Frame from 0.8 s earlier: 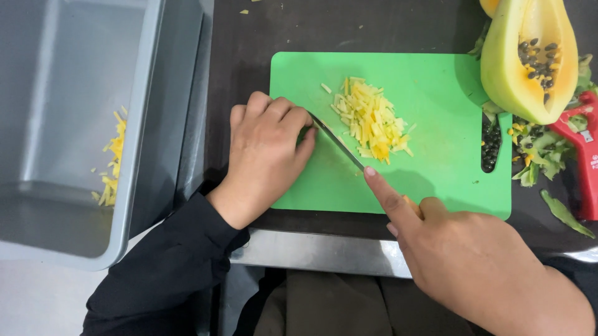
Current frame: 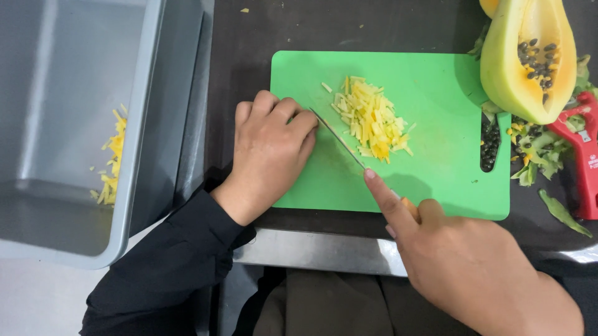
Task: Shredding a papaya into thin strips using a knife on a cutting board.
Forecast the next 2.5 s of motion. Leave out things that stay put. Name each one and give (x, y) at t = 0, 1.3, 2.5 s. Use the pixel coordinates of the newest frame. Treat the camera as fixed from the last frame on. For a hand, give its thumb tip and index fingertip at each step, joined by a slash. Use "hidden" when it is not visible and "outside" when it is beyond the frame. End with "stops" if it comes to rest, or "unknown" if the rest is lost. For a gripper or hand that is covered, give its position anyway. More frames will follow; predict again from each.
right hand: (410, 218)/(374, 178) (400, 212)/(362, 173) (392, 232)/(368, 173)

